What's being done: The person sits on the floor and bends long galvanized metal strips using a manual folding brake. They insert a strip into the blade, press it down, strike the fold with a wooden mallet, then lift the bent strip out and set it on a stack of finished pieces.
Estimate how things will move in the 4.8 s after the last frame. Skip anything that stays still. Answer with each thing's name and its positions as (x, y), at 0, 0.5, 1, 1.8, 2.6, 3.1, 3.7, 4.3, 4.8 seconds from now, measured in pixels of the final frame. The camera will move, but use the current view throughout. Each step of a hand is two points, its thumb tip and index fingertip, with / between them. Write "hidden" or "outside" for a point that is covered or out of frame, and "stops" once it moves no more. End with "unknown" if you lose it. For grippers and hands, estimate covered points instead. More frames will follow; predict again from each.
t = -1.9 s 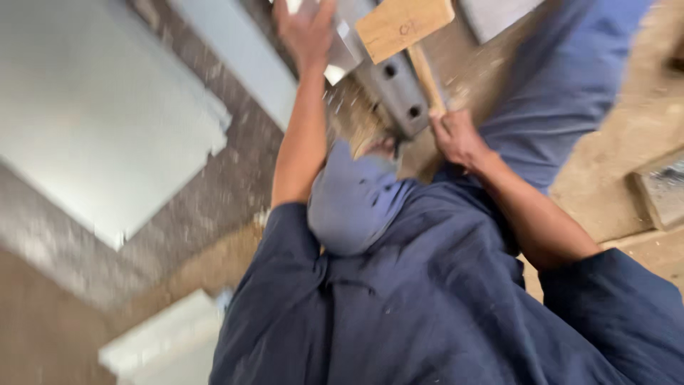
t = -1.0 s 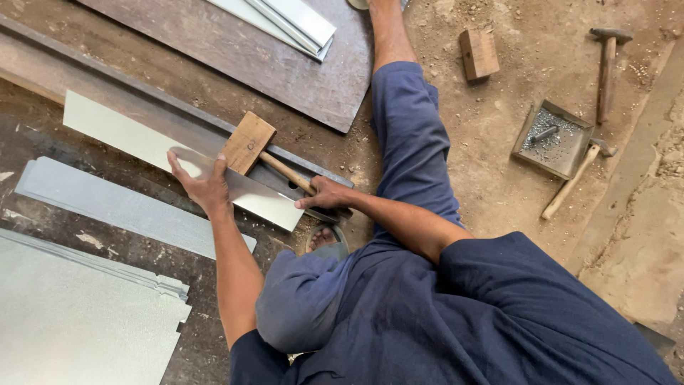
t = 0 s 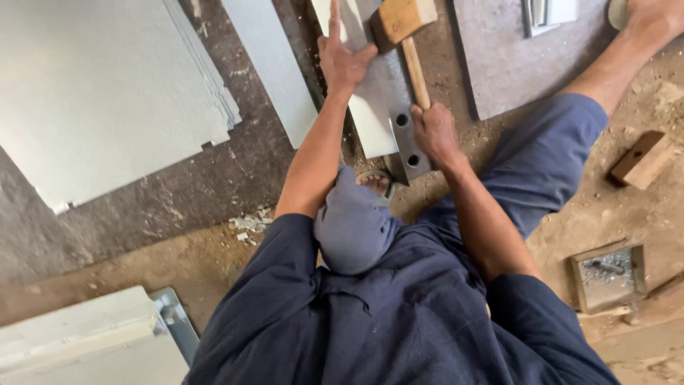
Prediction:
wooden mallet: (408, 41) (401, 36) (431, 41) (452, 39) (417, 31) (410, 78) (436, 73) (429, 96) (410, 123)
long shiny galvanized metal strip: (351, 43) (361, 83) (365, 88) (362, 85) (363, 78) (368, 104) (362, 80) (368, 97) (370, 116)
left hand: (371, 51)/outside (371, 47)/(339, 10) (372, 46)/(339, 15) (373, 43)/(339, 11) (378, 38)/(338, 3) unknown
right hand: (411, 106)/(419, 116) (406, 70)/(412, 83) (411, 80)/(413, 89) (425, 62)/(412, 85) (421, 81)/(428, 106) (390, 132)/(405, 142) (432, 112)/(423, 126) (430, 131)/(428, 153) (436, 167)/(435, 184)

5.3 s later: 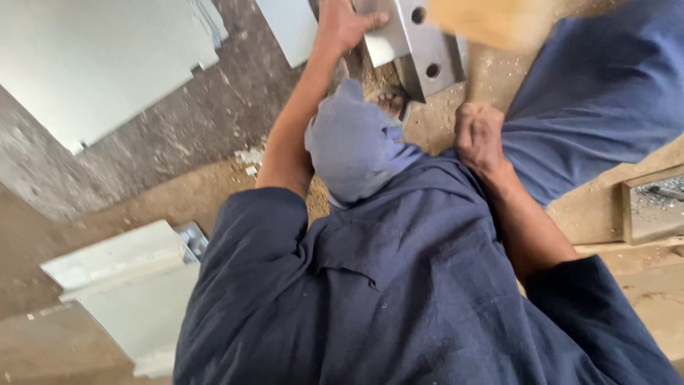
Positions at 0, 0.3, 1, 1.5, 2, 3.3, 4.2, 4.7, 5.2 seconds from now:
wooden mallet: (481, 32) outside outside outside outside outside (546, 2) outside outside
long shiny galvanized metal strip: (379, 21) outside outside outside outside outside outside outside outside
left hand: (383, 20)/outside (388, 14)/outside (390, 21)/outside (385, 17)/outside (391, 17)/outside (401, 13)/outside unknown
right hand: (459, 97)/(457, 120) (471, 67)/(461, 89) outside/(439, 13) outside outside (505, 54)/(489, 77) (501, 102)/(489, 123) (423, 31)/(436, 56) (430, 15)/(434, 43)

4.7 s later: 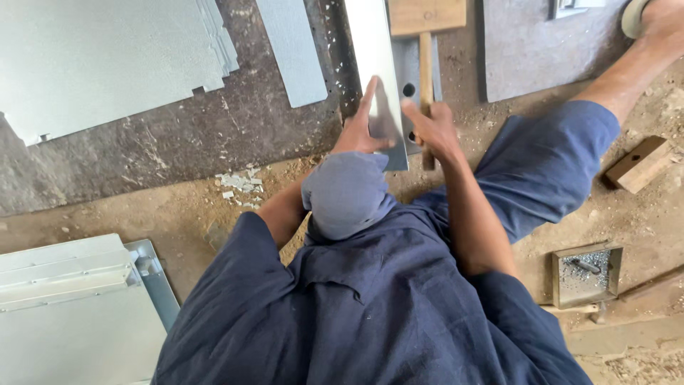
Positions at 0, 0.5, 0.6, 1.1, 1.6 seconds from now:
wooden mallet: (425, 37) (427, 28) (437, 28) outside outside
left hand: (395, 140)/(369, 72) outside outside (393, 4)/outside (393, 4)/outside
right hand: (409, 107)/(417, 128) (414, 95)/(415, 117) (429, 93)/(423, 117) (447, 2)/(439, 17) (427, 8)/(430, 21)

